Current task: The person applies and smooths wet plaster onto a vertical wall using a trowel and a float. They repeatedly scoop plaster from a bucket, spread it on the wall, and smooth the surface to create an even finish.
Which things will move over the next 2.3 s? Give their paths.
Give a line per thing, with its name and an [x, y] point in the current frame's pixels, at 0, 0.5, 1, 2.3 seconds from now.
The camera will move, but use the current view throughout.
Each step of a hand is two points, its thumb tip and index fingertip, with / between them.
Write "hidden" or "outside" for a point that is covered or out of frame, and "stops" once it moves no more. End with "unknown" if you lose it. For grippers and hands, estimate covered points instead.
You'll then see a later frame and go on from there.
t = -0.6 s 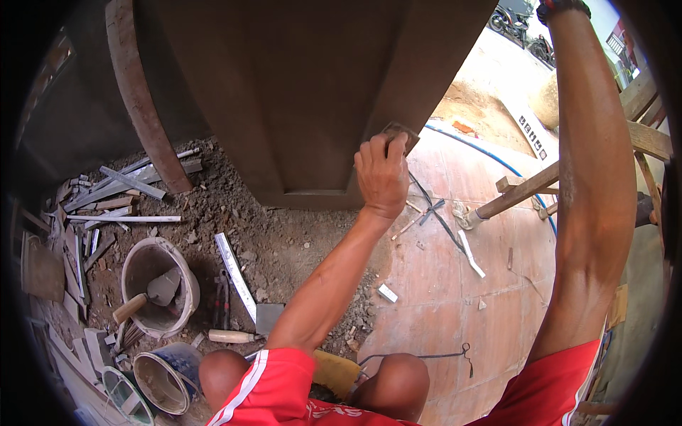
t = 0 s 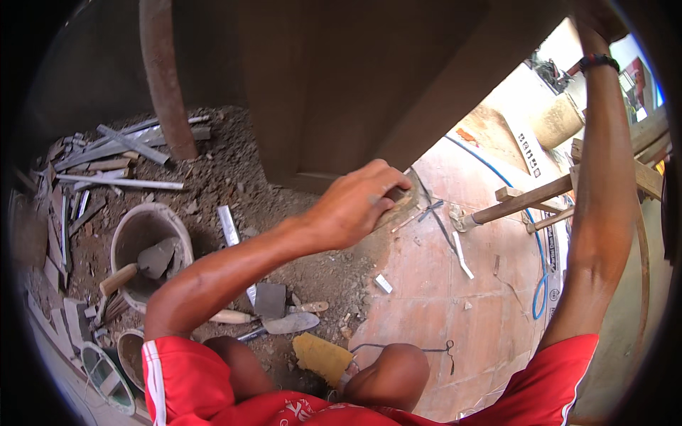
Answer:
small rectangular wooden plastering float: [395, 202] [118, 307] [175, 267] [138, 258]
left hand: [393, 202]/[410, 184] [113, 287]/[111, 273] [178, 252]/[177, 252] [141, 238]/[152, 229]
right hand: [557, 1]/[562, 7] [512, 153]/[515, 155] [495, 172]/[498, 174] [516, 153]/[518, 159]

